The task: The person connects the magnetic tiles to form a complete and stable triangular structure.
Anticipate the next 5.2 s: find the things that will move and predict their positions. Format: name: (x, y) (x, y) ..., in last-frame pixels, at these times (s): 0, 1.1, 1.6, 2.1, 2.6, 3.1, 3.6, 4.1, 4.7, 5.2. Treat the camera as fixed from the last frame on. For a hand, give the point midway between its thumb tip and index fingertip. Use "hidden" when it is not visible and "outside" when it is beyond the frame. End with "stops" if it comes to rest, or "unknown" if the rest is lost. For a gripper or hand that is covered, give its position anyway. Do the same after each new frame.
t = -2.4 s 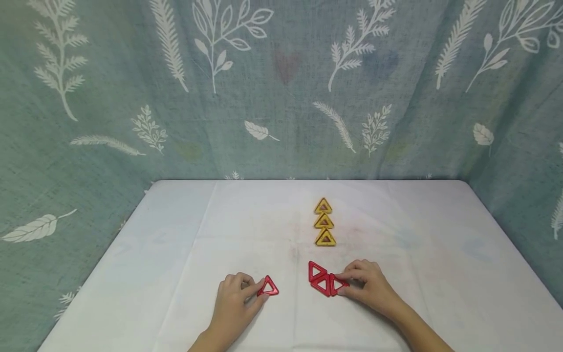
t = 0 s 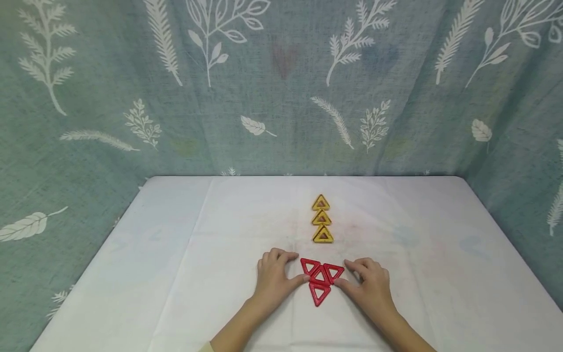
red and yellow triangular magnetic tile: (319, 292) (321, 292) (321, 292) (319, 290) (317, 288) (308, 279) (306, 276) (310, 272) (316, 270) (316, 271)
left hand: (294, 265) (302, 270) (304, 273) (303, 271) (304, 283) (292, 278) (289, 277) (297, 270) (302, 273) (306, 272)
right hand: (327, 271) (325, 267) (319, 273) (317, 278) (320, 264) (318, 270) (318, 276) stops

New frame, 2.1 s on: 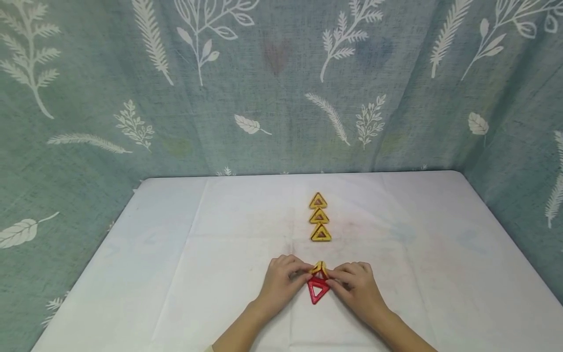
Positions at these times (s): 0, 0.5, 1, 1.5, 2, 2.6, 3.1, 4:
red and yellow triangular magnetic tile: (318, 289) (316, 287) (306, 278) (304, 275) (309, 272) (315, 269) (314, 270) (318, 261)
left hand: (302, 271) (303, 282) (290, 278) (287, 277) (296, 270) (300, 272) (304, 271) (307, 263)
right hand: (315, 278) (319, 263) (317, 269) (317, 275) (316, 277) (316, 276) (316, 274) (317, 266)

